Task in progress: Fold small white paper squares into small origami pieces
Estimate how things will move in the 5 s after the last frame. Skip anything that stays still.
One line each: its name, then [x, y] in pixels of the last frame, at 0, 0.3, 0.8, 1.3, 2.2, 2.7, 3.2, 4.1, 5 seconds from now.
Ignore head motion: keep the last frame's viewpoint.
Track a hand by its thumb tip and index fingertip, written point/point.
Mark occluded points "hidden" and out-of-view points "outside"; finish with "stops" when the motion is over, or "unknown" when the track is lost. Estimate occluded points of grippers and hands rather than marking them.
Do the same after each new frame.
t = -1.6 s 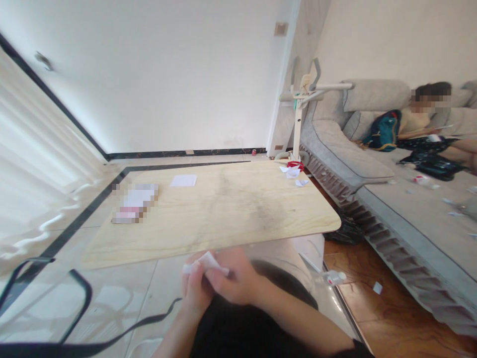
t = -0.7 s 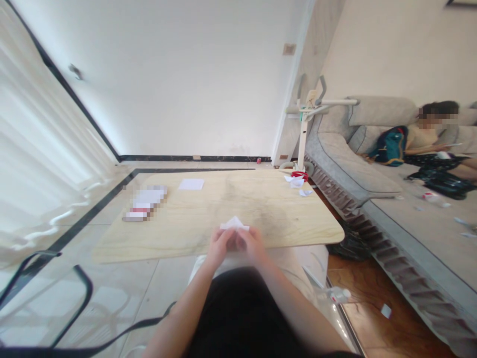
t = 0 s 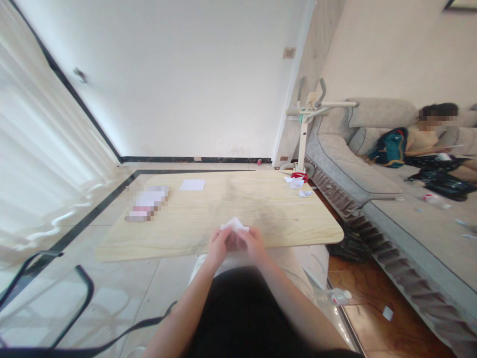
right hand: [237, 230]/[239, 245] [301, 208]/[299, 229] [367, 218]/[346, 229] [368, 218]/[362, 244] [238, 227]/[238, 243] stops

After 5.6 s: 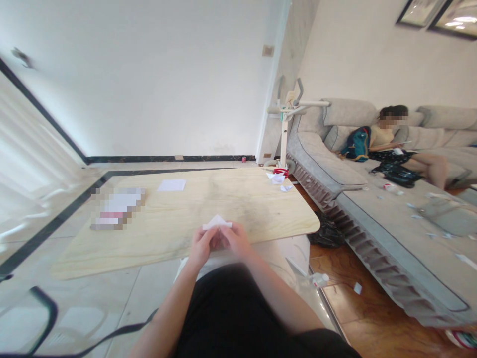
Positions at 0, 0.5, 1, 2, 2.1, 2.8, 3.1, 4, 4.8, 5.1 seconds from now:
folded white origami paper: [218, 222] [217, 222] [217, 222] [219, 221] [218, 221] [218, 221] [216, 221] [217, 220] [227, 218] [228, 220]
left hand: [217, 227]/[215, 243] [217, 226]/[214, 243] [217, 226]/[214, 243] [215, 223]/[217, 241] [215, 223]/[216, 242] [214, 222]/[213, 243] [212, 222]/[210, 242] [213, 220]/[213, 242] [217, 222]/[218, 220] [226, 228]/[223, 216]
right hand: [220, 226]/[223, 239] [220, 227]/[222, 239] [220, 227]/[221, 238] [224, 223]/[223, 237] [226, 222]/[223, 237] [235, 218]/[230, 234] [269, 206]/[266, 218] [229, 223]/[232, 215] [233, 222]/[235, 218] [237, 222]/[236, 218]

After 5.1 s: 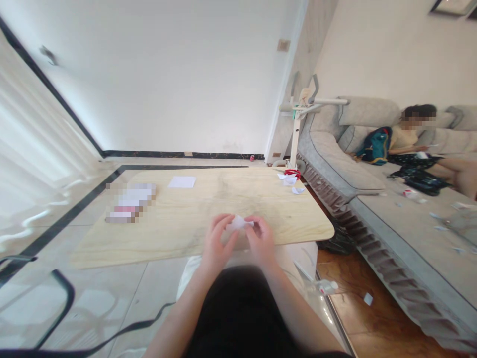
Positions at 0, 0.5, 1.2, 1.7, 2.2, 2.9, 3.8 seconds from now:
folded white origami paper: [238, 222] [242, 226] [239, 224] [237, 227] [238, 226] [235, 229] [233, 231]
left hand: [236, 229]/[233, 217] [238, 238]/[235, 224] [237, 236]/[237, 229] [229, 232]/[230, 225] [231, 236]/[231, 224] [231, 237]/[230, 229] [234, 237]/[233, 228]
right hand: [247, 224]/[246, 220] [240, 232]/[244, 216] [239, 230]/[237, 220] [237, 233]/[236, 216] [239, 231]/[244, 221] [238, 237]/[238, 231] [239, 234]/[236, 230]

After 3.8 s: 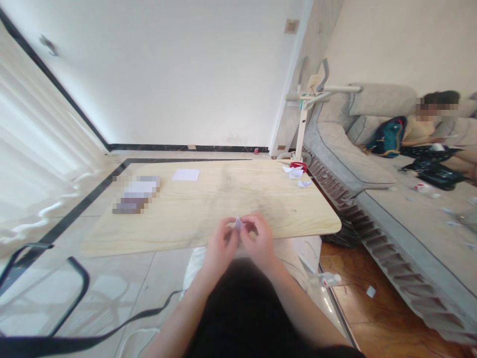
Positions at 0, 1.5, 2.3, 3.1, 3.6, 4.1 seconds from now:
left hand: [238, 230]/[237, 221] [176, 205]/[177, 200] [143, 200]/[131, 197] [236, 234]/[233, 221] [238, 233]/[239, 225] [234, 239]/[235, 235]
right hand: [243, 227]/[240, 223] [247, 225]/[241, 221] [245, 224]/[240, 221] [246, 229]/[237, 225] [245, 231]/[235, 228] [243, 232]/[236, 233]

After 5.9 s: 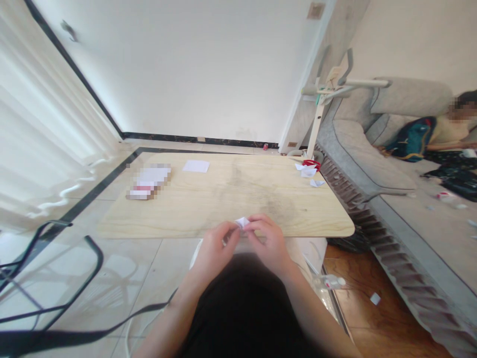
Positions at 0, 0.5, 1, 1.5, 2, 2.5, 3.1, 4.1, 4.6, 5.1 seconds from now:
left hand: [239, 231]/[242, 233] [238, 230]/[242, 231] [238, 231]/[240, 233] [239, 231]/[241, 234] [243, 231]/[242, 226] [239, 227]/[237, 232] [240, 230]/[236, 220] [242, 237]/[245, 231] [241, 238]/[244, 238] [241, 239]/[246, 240]
right hand: [250, 231]/[243, 231] [246, 231]/[243, 221] [246, 231]/[245, 214] [246, 231]/[243, 215] [248, 229]/[252, 213] [242, 232]/[244, 219] [241, 234]/[237, 223] [248, 227]/[248, 220] stops

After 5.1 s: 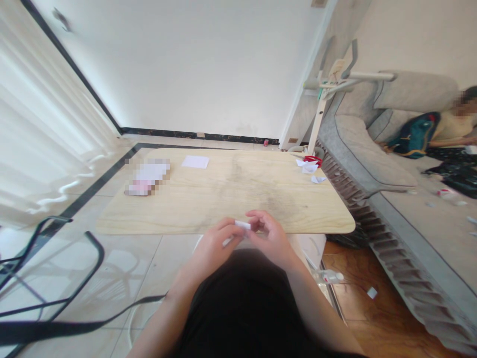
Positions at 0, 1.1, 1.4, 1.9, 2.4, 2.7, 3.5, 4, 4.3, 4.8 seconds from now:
left hand: [242, 236]/[247, 236] [242, 227]/[240, 221] [240, 226]/[242, 230] [240, 218]/[242, 223] [244, 224]/[246, 229] [249, 230]/[249, 238] [253, 234]/[253, 243] [241, 230]/[243, 223] [241, 231]/[242, 215] [244, 228]/[244, 243]
right hand: [248, 232]/[246, 216] [249, 226]/[250, 219] [247, 227]/[248, 218] [244, 225]/[244, 225] [248, 222]/[248, 227] [250, 222]/[247, 226] [253, 221]/[254, 231] [245, 227]/[249, 234] [251, 223]/[251, 229] [248, 224]/[249, 234]

